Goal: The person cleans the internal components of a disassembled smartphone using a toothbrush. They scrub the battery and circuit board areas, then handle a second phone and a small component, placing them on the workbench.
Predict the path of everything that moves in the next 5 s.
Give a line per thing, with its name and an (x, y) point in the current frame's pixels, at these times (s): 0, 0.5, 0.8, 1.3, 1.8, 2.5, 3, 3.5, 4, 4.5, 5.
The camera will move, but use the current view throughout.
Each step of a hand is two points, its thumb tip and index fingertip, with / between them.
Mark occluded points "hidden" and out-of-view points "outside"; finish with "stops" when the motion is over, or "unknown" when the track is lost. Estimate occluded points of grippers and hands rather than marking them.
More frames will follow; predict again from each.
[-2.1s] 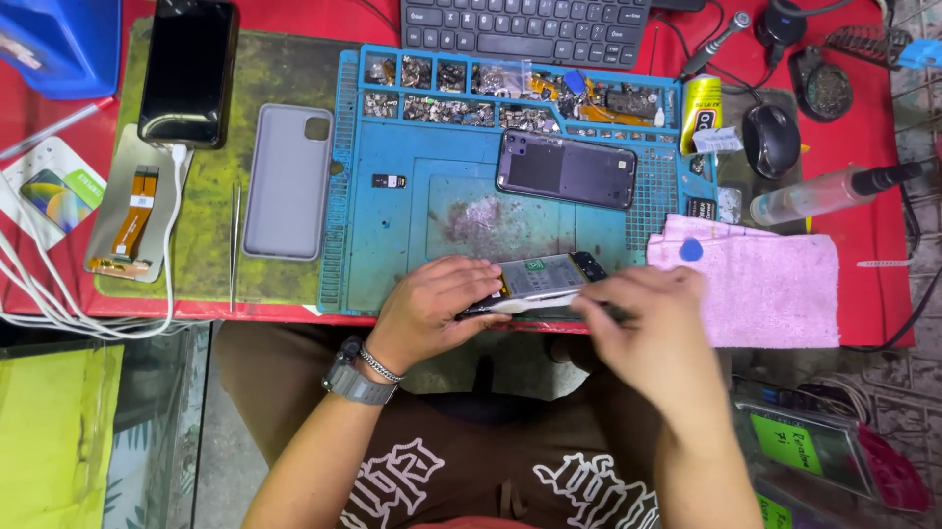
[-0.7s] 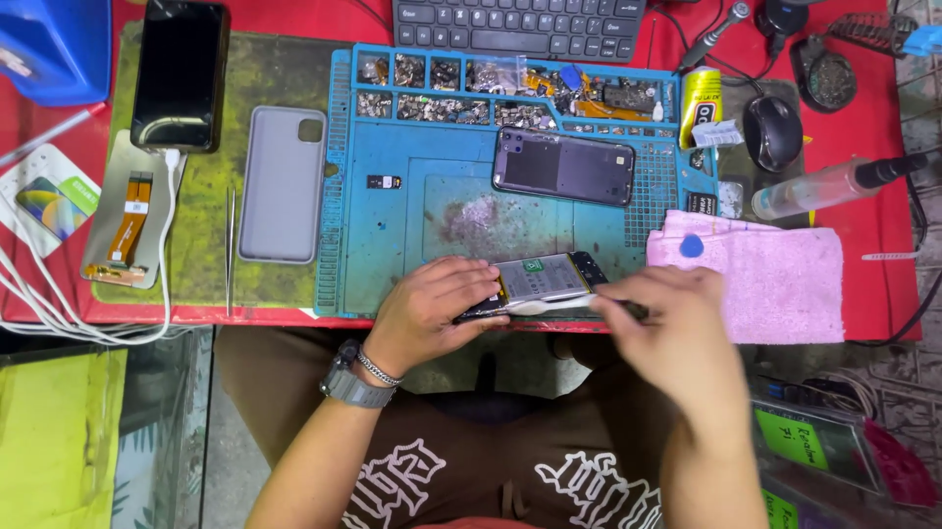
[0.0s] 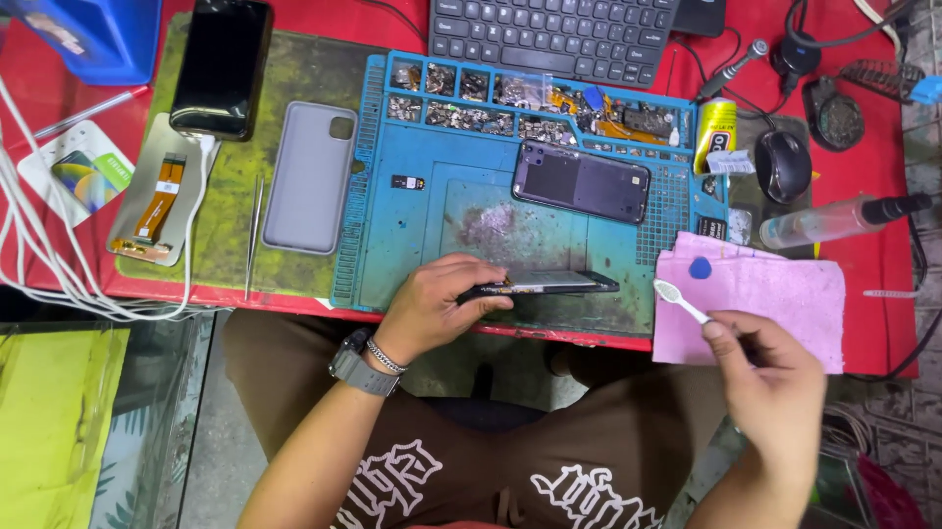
white and purple toothbrush: (698, 314) (620, 259) (625, 257) (633, 271) (637, 280) (664, 291) (635, 307) (655, 309) (663, 305) (650, 306) (589, 306)
left hand: (508, 309)/(505, 279) (498, 276)/(492, 266) (506, 279)/(490, 275) (568, 296)/(509, 279) (534, 234)/(517, 240) (531, 314)/(512, 294) (529, 319)/(511, 297) (529, 319)/(509, 298) (531, 320)/(509, 298) (531, 321)/(512, 300) (533, 318)/(513, 304)
right hand: (710, 329)/(714, 317) (603, 282)/(603, 254) (604, 277)/(601, 267) (604, 282)/(602, 276) (605, 293)/(602, 280) (656, 301)/(647, 278) (634, 323)/(638, 297) (656, 324)/(658, 302) (666, 322)/(671, 303) (653, 318)/(656, 304) (591, 321)/(595, 298)

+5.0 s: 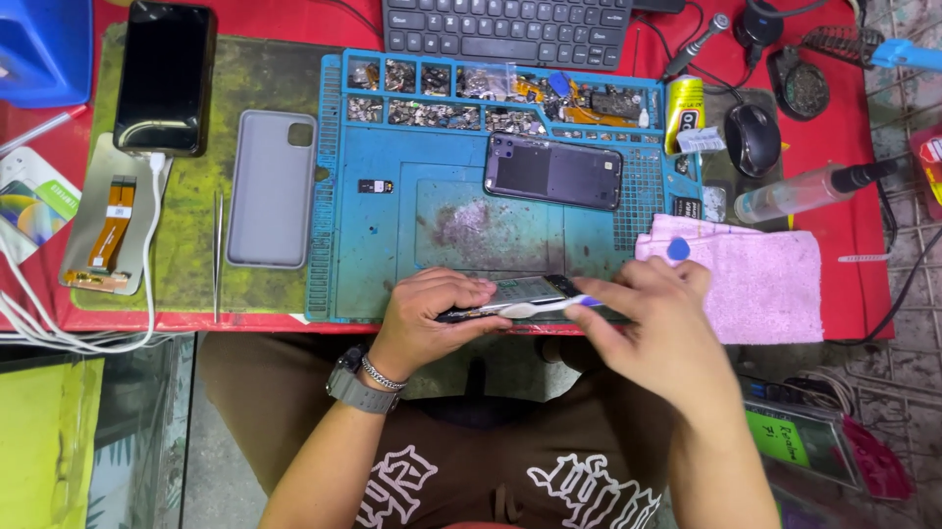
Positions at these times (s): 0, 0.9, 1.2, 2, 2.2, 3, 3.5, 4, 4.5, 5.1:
white and purple toothbrush: (565, 303) (564, 291) (591, 293) (730, 246) (741, 261) (741, 261) (741, 261) (741, 261) (741, 261) (689, 248)
opened smartphone with exposed battery: (511, 295) (503, 297) (508, 296) (509, 296) (511, 299) (500, 266) (518, 269) (502, 272) stops
left hand: (510, 319)/(489, 307) (507, 330)/(478, 280) (508, 330)/(481, 275) (510, 322)/(482, 279) (512, 323)/(486, 281) (415, 243)/(427, 217) (461, 297)/(446, 257) (468, 277)/(462, 262) (471, 285)/(469, 272) (468, 277)/(468, 266)
right hand: (570, 316)/(572, 293) (570, 299)/(573, 280) (587, 307)/(591, 281) (721, 276)/(750, 251) (567, 315)/(577, 271) (574, 256)/(568, 235) (573, 266)/(574, 246) (576, 292)/(559, 274) (606, 281)/(596, 268) unknown

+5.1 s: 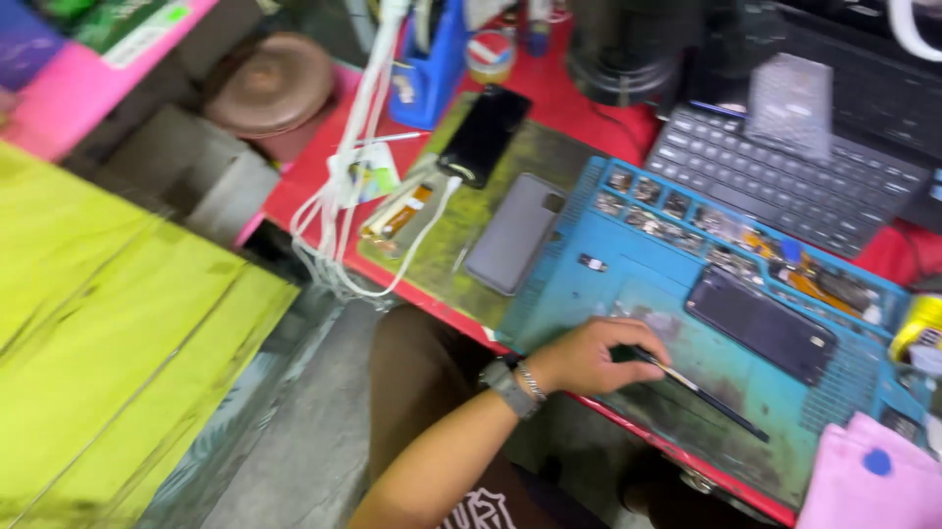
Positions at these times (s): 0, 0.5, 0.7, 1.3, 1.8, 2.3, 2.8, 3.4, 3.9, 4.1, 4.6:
white and purple toothbrush: (894, 466) (840, 424) (869, 410) (843, 407) (861, 408) (866, 412) (863, 421) (864, 428) (853, 443) stops
opened smartphone with exposed battery: (695, 389) (697, 389) (683, 378) stops

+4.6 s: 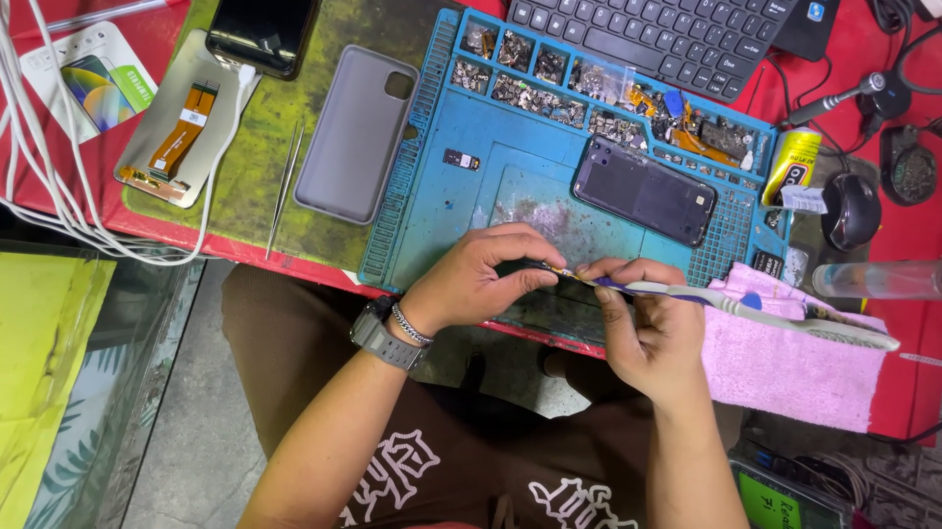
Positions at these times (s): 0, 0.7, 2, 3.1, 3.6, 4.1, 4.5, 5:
white and purple toothbrush: (746, 312) (717, 289) (707, 309) (683, 299) (761, 276) (748, 279) (742, 288) (752, 285)
opened smartphone with exposed battery: (574, 276) (564, 269) (562, 276) (543, 270) (576, 280) (577, 279) (572, 276) (578, 281)
right hand: (597, 288)/(613, 279) (595, 278)/(609, 268) (579, 287)/(593, 278) (562, 278)/(574, 269) (615, 282)/(633, 272) (604, 287)/(623, 273) stops

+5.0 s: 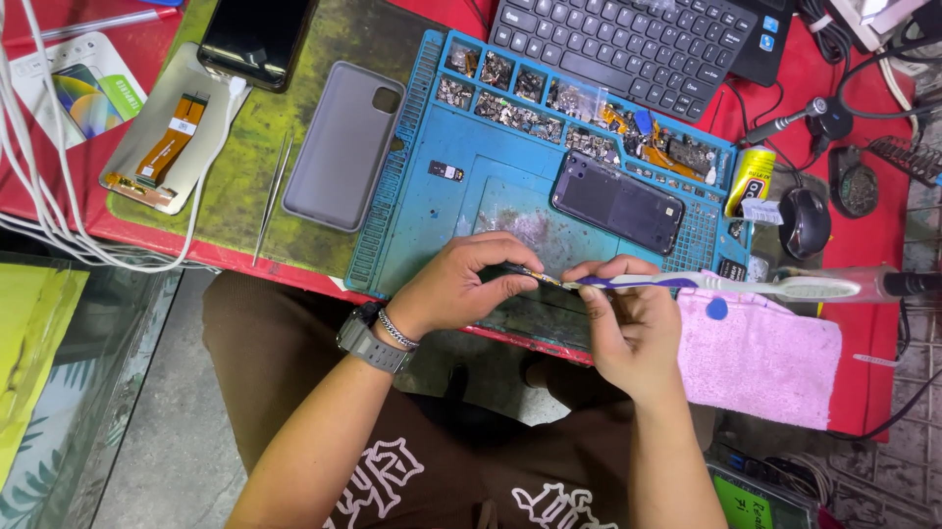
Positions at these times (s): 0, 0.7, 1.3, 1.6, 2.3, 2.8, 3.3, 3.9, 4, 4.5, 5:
white and purple toothbrush: (715, 284) (704, 296) (697, 302) (695, 303) (691, 313) (686, 323) (686, 323) (690, 315) (697, 306) (778, 347) (729, 336)
opened smartphone with exposed battery: (558, 282) (551, 280) (548, 277) (548, 277) (549, 278) (547, 280) (548, 279) (548, 277) (549, 278) (567, 315) (544, 319)
left hand: (536, 278)/(545, 270) (534, 278)/(543, 270) (535, 277)/(544, 269) (535, 278)/(544, 268) (536, 277)/(544, 270) (536, 282)/(543, 272) (537, 280)/(543, 273) (537, 278)/(543, 271) (537, 278)/(544, 270) (532, 330)/(533, 312) (492, 346)/(507, 325)
right hand: (584, 287)/(597, 276) (581, 290)/(596, 279) (573, 291)/(587, 281) (571, 291)/(585, 282) (573, 292)/(585, 284) (570, 296)/(583, 291) (570, 296)/(582, 291) (573, 293)/(585, 286) (576, 292)/(588, 284) (644, 324)/(659, 309) (727, 388)/(734, 382)

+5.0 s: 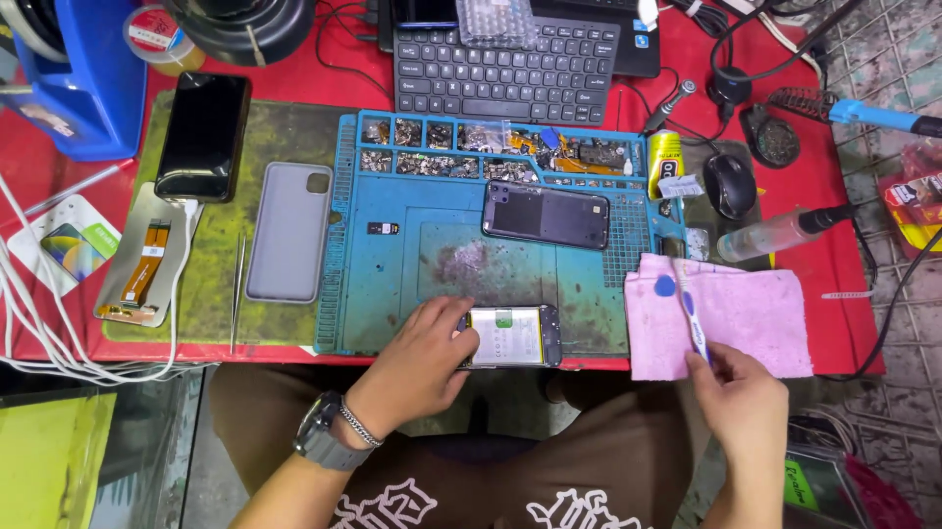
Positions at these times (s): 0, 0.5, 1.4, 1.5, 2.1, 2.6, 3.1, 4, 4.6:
white and purple toothbrush: (689, 309) (702, 293) stops
opened smartphone with exposed battery: (497, 336) (496, 295) (452, 300) (456, 299) (474, 306) stops
dark phone back cover: (546, 216) (546, 216) (548, 221) (549, 219) (552, 224) (555, 230) stops
left hand: (458, 372)/(464, 350) (463, 343)/(459, 311) (429, 328)/(428, 297) (443, 304)/(439, 275) (531, 219)/(534, 192) (535, 226)/(534, 216) (545, 233)/(538, 227) (541, 241)/(536, 237) (522, 225)/(526, 217)
right hand: (695, 358)/(705, 351) (621, 297)/(626, 277) (574, 201)/(577, 200) (579, 197)/(580, 195) (576, 215)/(582, 210) (580, 223)/(586, 224) (581, 232)/(585, 235) (575, 237)/(576, 243) (592, 223)/(593, 203)

